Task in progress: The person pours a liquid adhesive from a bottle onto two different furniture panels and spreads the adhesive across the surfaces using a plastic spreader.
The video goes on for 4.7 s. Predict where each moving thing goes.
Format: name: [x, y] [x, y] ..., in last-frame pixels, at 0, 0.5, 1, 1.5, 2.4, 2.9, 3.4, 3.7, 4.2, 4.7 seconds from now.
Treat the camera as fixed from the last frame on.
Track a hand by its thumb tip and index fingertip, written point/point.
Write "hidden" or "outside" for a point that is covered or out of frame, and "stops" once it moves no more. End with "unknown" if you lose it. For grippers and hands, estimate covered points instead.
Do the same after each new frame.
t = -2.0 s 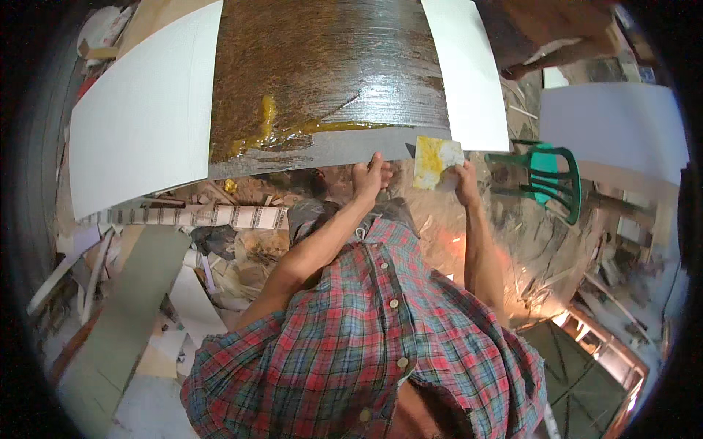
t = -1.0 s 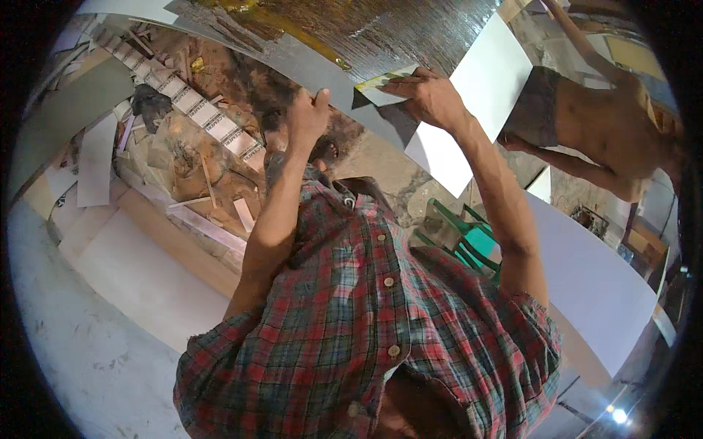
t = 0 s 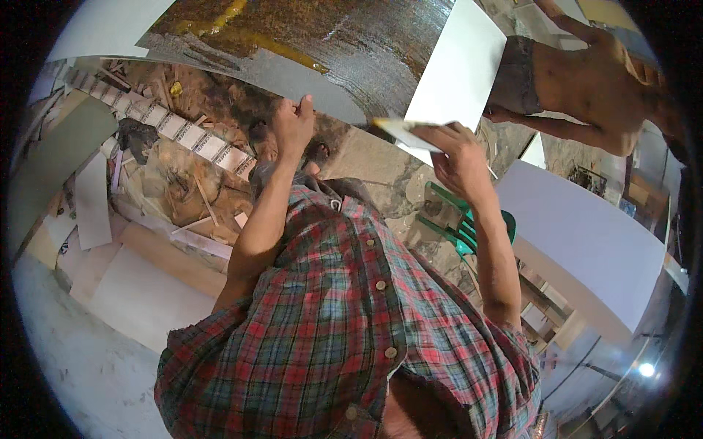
glue-stained plastic spreader: [404, 133] [388, 101] [399, 143] [338, 58] [300, 54] [300, 29] [292, 104] [287, 130] [249, 51] [253, 62]
brown laminate sheet: [324, 38] [339, 44] [338, 29] [323, 14] [325, 10] outside outside outside outside outside
left hand: [310, 97]/[299, 110] [310, 98]/[304, 109] [311, 97]/[308, 105] [317, 102]/[313, 110] [282, 89]/[280, 89] [291, 94]/[289, 84] [194, 60]/[199, 70] [177, 51]/[180, 57] [189, 60]/[182, 70] [187, 60]/[182, 69]
right hand: [437, 155]/[417, 134] [420, 112]/[397, 101] [446, 159]/[419, 140] [371, 70]/[350, 58] [330, 82]/[314, 58] [330, 32]/[319, 20] [318, 116]/[298, 100] [317, 129]/[305, 123] [266, 65]/[251, 45] [270, 72]/[263, 62]

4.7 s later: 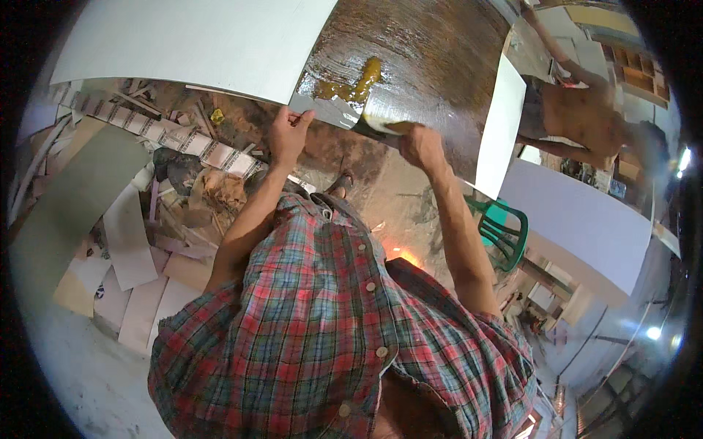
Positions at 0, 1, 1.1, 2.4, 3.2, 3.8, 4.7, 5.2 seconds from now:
glue-stained plastic spreader: [382, 125] [369, 61] [370, 61] [530, 91] [476, 84] [360, 21] [485, 143] [511, 256]
brown laminate sheet: [417, 66] [415, 44] [413, 44] [413, 44] [422, 39] [410, 23] [603, 105] [603, 105]
left hand: [313, 111]/[300, 117] [318, 116]/[305, 121] [318, 117]/[305, 121] [268, 113]/[262, 122] [303, 107]/[298, 113] [320, 104]/[315, 111] [219, 213]/[220, 220] [340, 141]/[336, 138]
right hand: [402, 138]/[392, 128] [392, 64]/[376, 57] [392, 68]/[376, 60] [535, 105]/[533, 94] [493, 110]/[488, 100] [367, 24]/[375, 25] [503, 168]/[498, 128] [509, 272]/[514, 256]

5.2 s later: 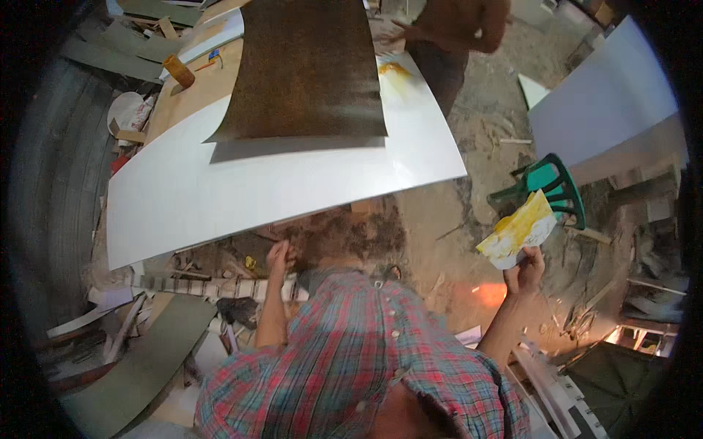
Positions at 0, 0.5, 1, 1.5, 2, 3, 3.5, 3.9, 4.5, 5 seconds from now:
glue-stained plastic spreader: [517, 230] [526, 175] [447, 75] [428, 47] [420, 50] [411, 76] [431, 74] [427, 91] [408, 95] [422, 117]
left hand: [285, 245]/[288, 244] [298, 211]/[301, 215] [295, 224]/[297, 220] [392, 252]/[385, 250] [423, 243]/[420, 247] [455, 171]/[442, 175] [444, 163]/[435, 165] [446, 164]/[437, 165] [450, 188]/[441, 188] [455, 266]/[445, 262]
right hand: [529, 252]/[526, 227] [536, 188]/[529, 172] [464, 76]/[451, 72] [442, 44]/[429, 45] [435, 50]/[420, 49] [419, 67]/[412, 74] [429, 60]/[425, 68] [425, 76]/[420, 85] [415, 85]/[414, 83] [430, 108]/[428, 103]

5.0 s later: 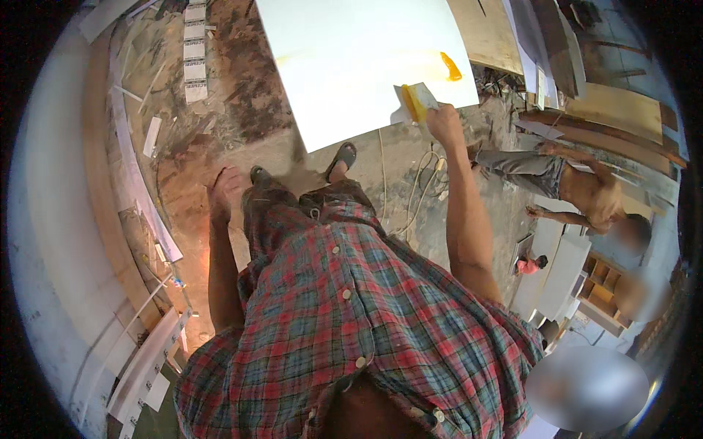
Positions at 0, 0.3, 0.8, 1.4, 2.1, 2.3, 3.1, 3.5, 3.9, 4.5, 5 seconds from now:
glue-stained plastic spreader: [416, 102] [385, 111] [266, 149] [479, 49] [479, 67] [462, 67] [469, 74] [476, 82] [422, 34] [471, 96] [477, 84]
left hand: [225, 175]/[231, 164] [207, 174]/[213, 166] [205, 178]/[209, 170] [185, 196]/[188, 196] [129, 108]/[132, 109] [131, 77]/[135, 77] [168, 19]/[165, 26] [169, 21]/[170, 25] [169, 29]/[169, 33] [169, 30]/[169, 37] [165, 40]/[165, 47]
right hand: [430, 110]/[435, 113] [398, 118]/[405, 124] [293, 152]/[290, 146] [491, 65]/[488, 54] [478, 84]/[479, 70] [465, 82]/[468, 71] [463, 85]/[473, 77] [473, 98]/[480, 88] [418, 48]/[423, 44] [486, 92]/[487, 102] [488, 89]/[487, 96]

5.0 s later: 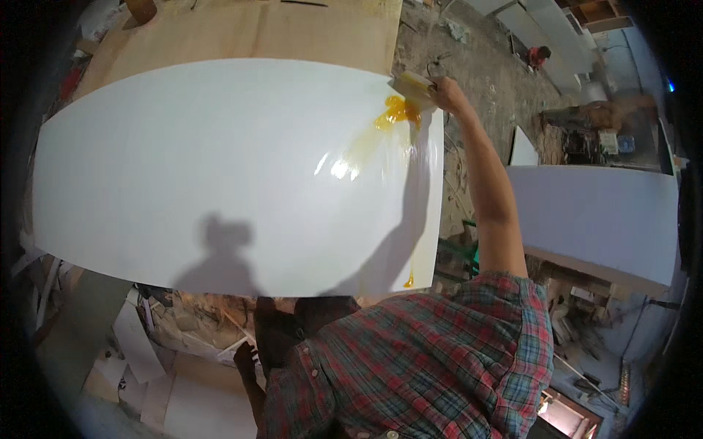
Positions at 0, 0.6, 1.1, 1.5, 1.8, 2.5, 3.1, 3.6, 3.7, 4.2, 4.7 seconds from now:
glue-stained plastic spreader: [415, 88] [415, 235] [422, 290] [408, 103] [373, 97] [375, 88] [407, 76] [396, 163] [394, 200] [383, 303] [356, 84]
left hand: [244, 343]/[246, 340] [229, 301]/[232, 291] [235, 296]/[237, 283] [214, 323]/[215, 319] [223, 345]/[224, 343] [210, 320]/[212, 316] [215, 317]/[216, 313] [211, 316]/[213, 313] [207, 312]/[209, 309] [191, 314]/[194, 311] [185, 309]/[189, 306]
right hand: [429, 84]/[432, 85] [439, 247]/[428, 236] [435, 297]/[430, 295] [431, 124]/[423, 116] [395, 112]/[383, 94] [393, 103]/[384, 87] [418, 83]/[417, 80] [416, 172]/[407, 162] [415, 210]/[404, 199] [400, 311]/[398, 311] [381, 106]/[364, 88]

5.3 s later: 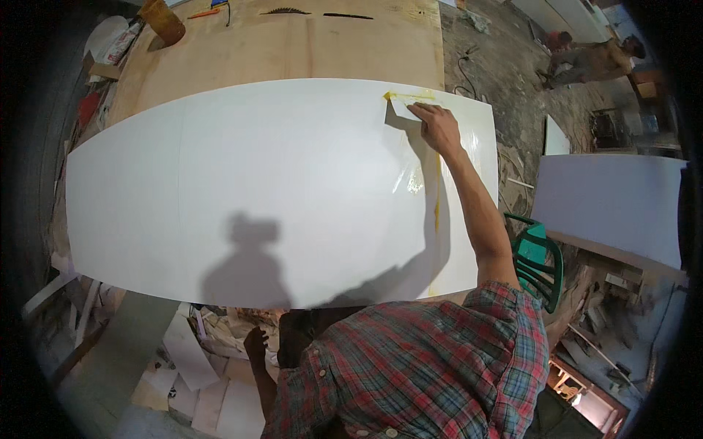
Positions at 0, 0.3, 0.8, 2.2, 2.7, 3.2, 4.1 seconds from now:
glue-stained plastic spreader: [408, 106] [404, 106] [352, 207] [442, 247] [359, 105] [368, 101] [389, 93]
right hand: [426, 116]/[410, 102] [419, 116]/[405, 104] [384, 200]/[371, 193] [455, 261]/[451, 254] [374, 120]/[359, 104] [387, 114]/[371, 99] [410, 100]/[400, 91]

